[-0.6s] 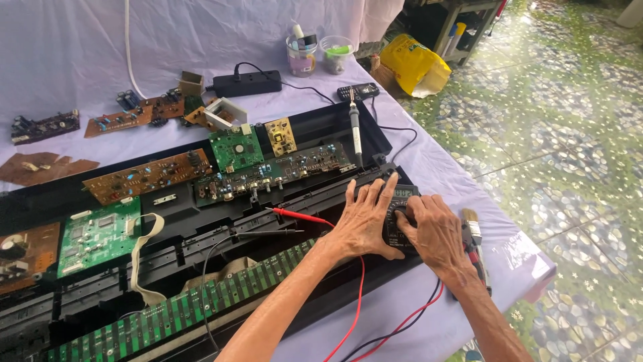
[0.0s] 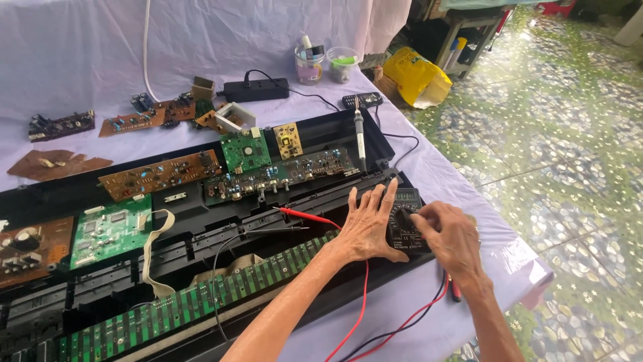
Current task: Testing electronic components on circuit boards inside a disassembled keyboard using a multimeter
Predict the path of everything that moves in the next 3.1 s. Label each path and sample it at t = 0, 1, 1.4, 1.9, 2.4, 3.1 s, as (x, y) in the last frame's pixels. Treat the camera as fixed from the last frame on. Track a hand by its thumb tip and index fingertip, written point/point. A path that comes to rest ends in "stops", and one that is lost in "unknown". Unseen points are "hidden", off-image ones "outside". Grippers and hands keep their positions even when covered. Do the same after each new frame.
red multimeter probe: (304, 216) (304, 216) (304, 216) (304, 216) (294, 218) (285, 168)
black multimeter probe: (271, 231) (271, 231) (271, 231) (271, 231) (277, 233) (238, 191)
left hand: (406, 263)/(395, 180) (405, 265)/(396, 182) (406, 264)/(396, 182) (372, 240)/(362, 171) (262, 242)/(254, 234) (229, 191)/(228, 195)
right hand: (411, 216)/(421, 221) (404, 222)/(409, 219) (407, 220)/(409, 218) (405, 215)/(409, 205) (302, 230)/(306, 221) (295, 167)/(292, 167)

